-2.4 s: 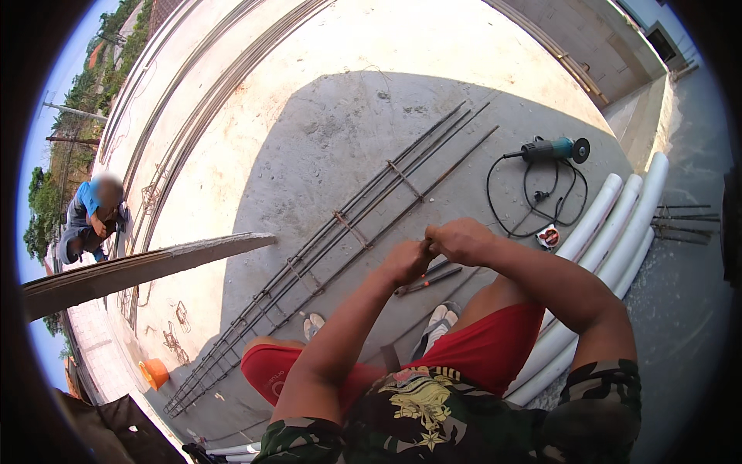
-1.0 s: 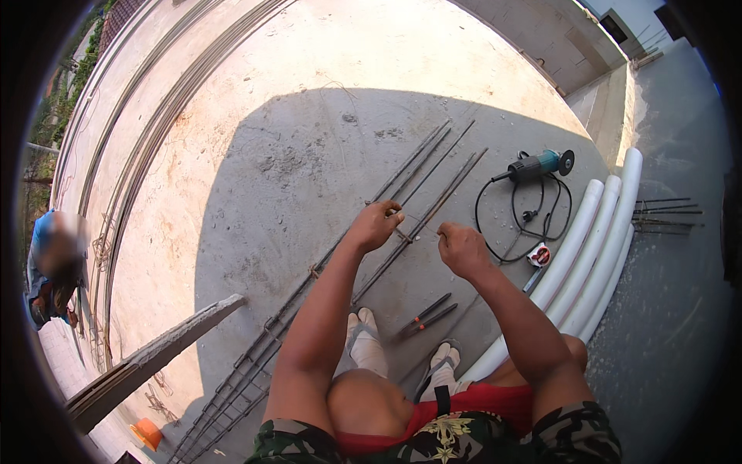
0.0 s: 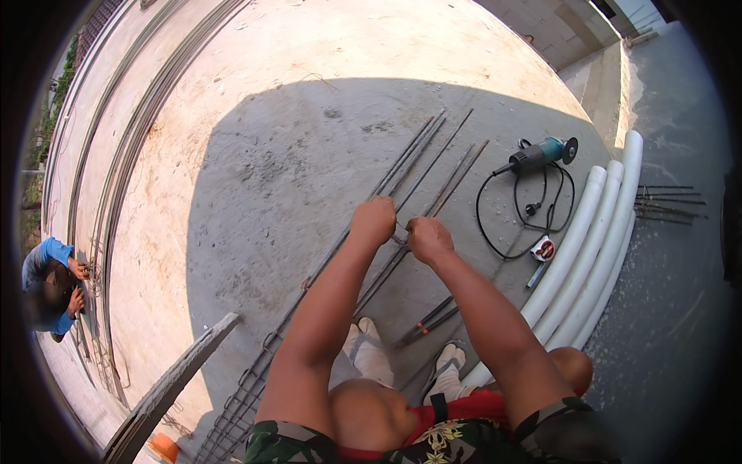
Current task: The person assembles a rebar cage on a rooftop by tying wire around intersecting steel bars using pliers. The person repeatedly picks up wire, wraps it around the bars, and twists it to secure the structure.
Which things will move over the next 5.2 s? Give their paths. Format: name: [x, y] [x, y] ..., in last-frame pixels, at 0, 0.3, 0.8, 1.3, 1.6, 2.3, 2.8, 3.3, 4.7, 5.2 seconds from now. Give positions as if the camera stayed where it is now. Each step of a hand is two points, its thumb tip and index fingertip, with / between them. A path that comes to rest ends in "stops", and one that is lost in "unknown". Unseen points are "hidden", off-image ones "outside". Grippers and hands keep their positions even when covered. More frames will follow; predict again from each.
thin piece of tie wire: [401, 226] [390, 229] [390, 232] [386, 237] [385, 236] [389, 235] [394, 228] [392, 226] [391, 229] [389, 233]
left hand: [385, 213]/[384, 212] [378, 218]/[370, 223] [382, 232]/[377, 240] [387, 254]/[382, 250] [382, 247]/[379, 248] [388, 254]/[383, 252] [394, 237]/[389, 237] [386, 232]/[387, 226] [385, 223]/[386, 224] [383, 238]/[386, 228]
right hand: [417, 234]/[413, 232] [402, 230]/[402, 231] [398, 233]/[391, 232] [390, 234]/[391, 235] [394, 232]/[394, 234] [390, 234]/[398, 235] [394, 231]/[404, 231] [397, 230]/[407, 231] [393, 233]/[401, 235] [393, 232]/[401, 236]

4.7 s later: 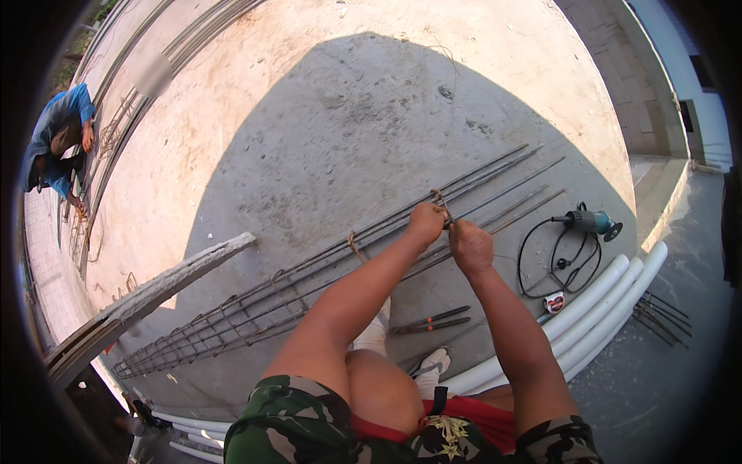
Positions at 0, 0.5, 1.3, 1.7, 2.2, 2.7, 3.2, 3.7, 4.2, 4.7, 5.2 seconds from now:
black-handled pliers: [431, 322] [431, 322] [431, 322] [431, 322] [427, 323] [477, 311] [493, 209] [485, 206] [458, 213] [484, 211] [479, 211]
thin piece of tie wire: [449, 222] [446, 225] [445, 208] [447, 214] [441, 221] [463, 193] [452, 172] [455, 169] [468, 195] [517, 167] hidden
left hand: [444, 213]/[443, 215] [439, 226]/[444, 219] [433, 227]/[443, 211] [435, 225]/[441, 213] [425, 230]/[426, 216] [462, 203]/[454, 201] [455, 196]/[452, 200] [459, 199]/[455, 199] [467, 216]/[468, 198] [490, 222]/[490, 204] [497, 221]/[493, 191]
right hand: [452, 227]/[457, 232] [452, 226]/[456, 233] [452, 205]/[455, 206] [453, 222]/[457, 220] [433, 326]/[435, 316] [488, 322]/[474, 300] [498, 232]/[489, 205] [493, 222]/[485, 200] [487, 217]/[487, 214] [504, 211]/[513, 200] [505, 217]/[509, 195]

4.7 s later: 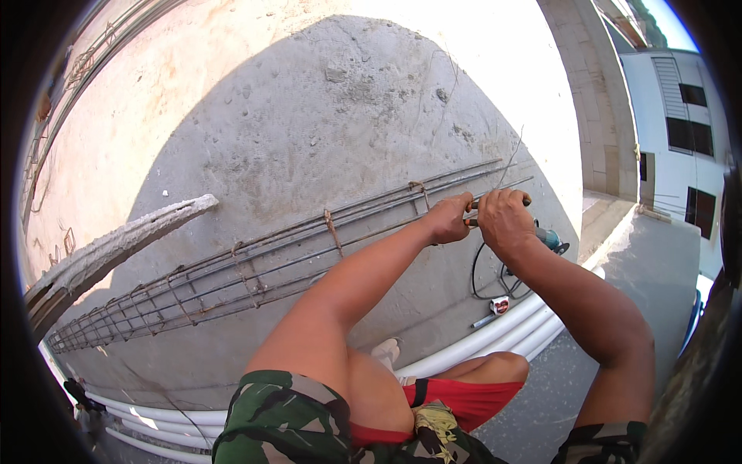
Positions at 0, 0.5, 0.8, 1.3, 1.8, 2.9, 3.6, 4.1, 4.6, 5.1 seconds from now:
black-handled pliers: [475, 211] [474, 210] [480, 214] [475, 217] [479, 220] [451, 290] [421, 299] stops
left hand: [467, 223]/[469, 207] [474, 223]/[475, 196] [483, 225]/[483, 195] [489, 229]/[485, 198] [484, 235]/[487, 211] [440, 287]/[447, 268] [271, 408]/[263, 400] [235, 410]/[239, 403] [227, 400]/[224, 394] [261, 451]/[265, 444]
right hand: [488, 215]/[496, 207] [489, 220]/[495, 202] [495, 227]/[499, 222] [490, 224]/[496, 213] [496, 238]/[507, 229] [462, 293]/[463, 285] [388, 252]/[376, 228] [387, 247]/[381, 231] [404, 256]/[399, 225] [313, 381]/[310, 355]

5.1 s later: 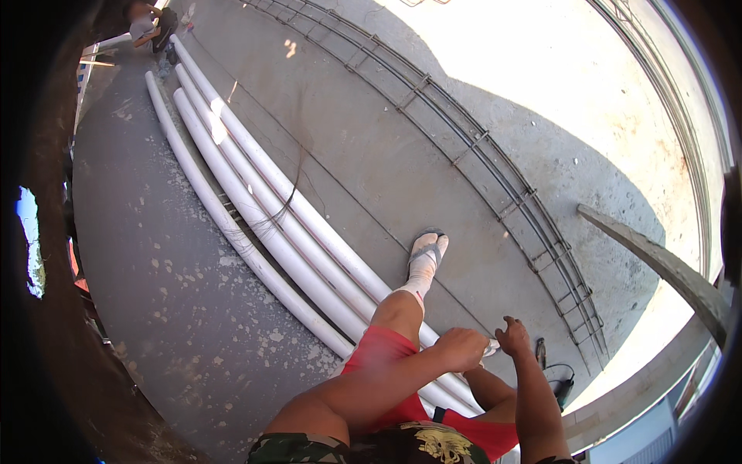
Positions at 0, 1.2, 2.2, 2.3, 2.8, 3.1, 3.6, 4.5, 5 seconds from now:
long steel rebar cage: [458, 133] [458, 133] [458, 133] [458, 133] [458, 133] [458, 133] [278, 12] [272, 39] [255, 20]
left hand: [478, 353]/[478, 349] [227, 181]/[235, 183] [169, 126]/[172, 128] [166, 105]/[169, 106] [218, 25]/[221, 21] [245, 7]/[246, 5] outside/[242, 4] [226, 6]/[222, 9] [232, 7]/[229, 10]
right hand: [501, 334]/[510, 320] [436, 353]/[452, 355] [260, 171]/[277, 176] [256, 106]/[278, 102] [291, 47]/[306, 34] [295, 49]/[302, 47] [291, 41]/[295, 43] [263, 34]/[265, 37] [270, 36]/[273, 41]

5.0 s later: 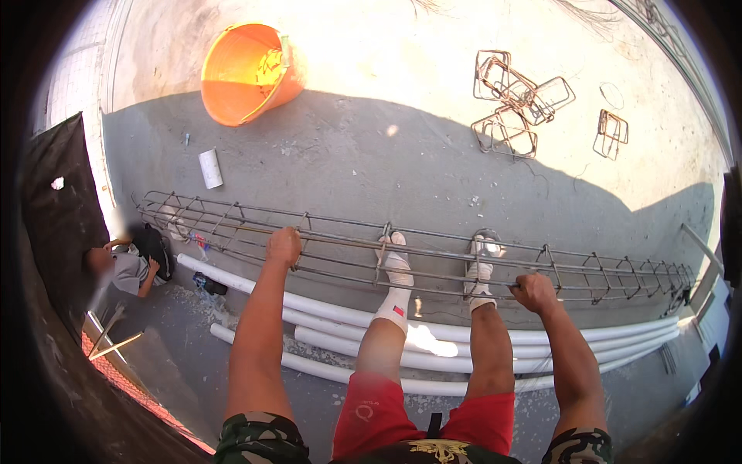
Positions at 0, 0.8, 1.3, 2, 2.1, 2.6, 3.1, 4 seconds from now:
long steel rebar cage: [423, 260] [405, 231] [412, 208] [493, 205] [497, 204] [502, 205] [496, 202] [622, 186]
left hand: [296, 234]/[292, 239] [310, 200]/[302, 207] [316, 155]/[303, 159] [300, 177]/[297, 185] [302, 176]/[299, 184] [297, 187]/[294, 195] [302, 179]/[296, 185] [404, 369]/[402, 347]
right hand: [512, 288]/[520, 290] [509, 251]/[526, 252] [514, 206]/[533, 209] [544, 180]/[549, 172] [586, 194]/[594, 196] [571, 210]/[560, 222] [562, 213]/[558, 216] [441, 431]/[437, 430]

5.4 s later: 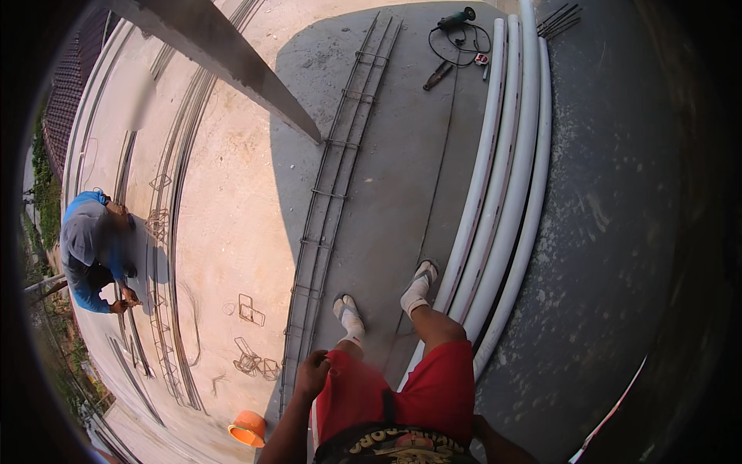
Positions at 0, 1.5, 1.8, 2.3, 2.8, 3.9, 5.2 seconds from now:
black-handled pliers: [437, 75] [421, 59] [423, 58] [447, 41] [428, 64] [337, 353] [323, 445]
left hand: [327, 361]/[325, 354] [493, 124]/[488, 132] [485, 123]/[481, 131] [446, 113]/[449, 115] [446, 141]/[451, 136] [403, 377]/[407, 367] outside
right hand: [458, 417]/[457, 416] [431, 82]/[427, 80] [434, 89]/[433, 89] [461, 105]/[462, 108] [473, 134]/[476, 138] [353, 313]/[354, 307] [344, 426]/[343, 420]

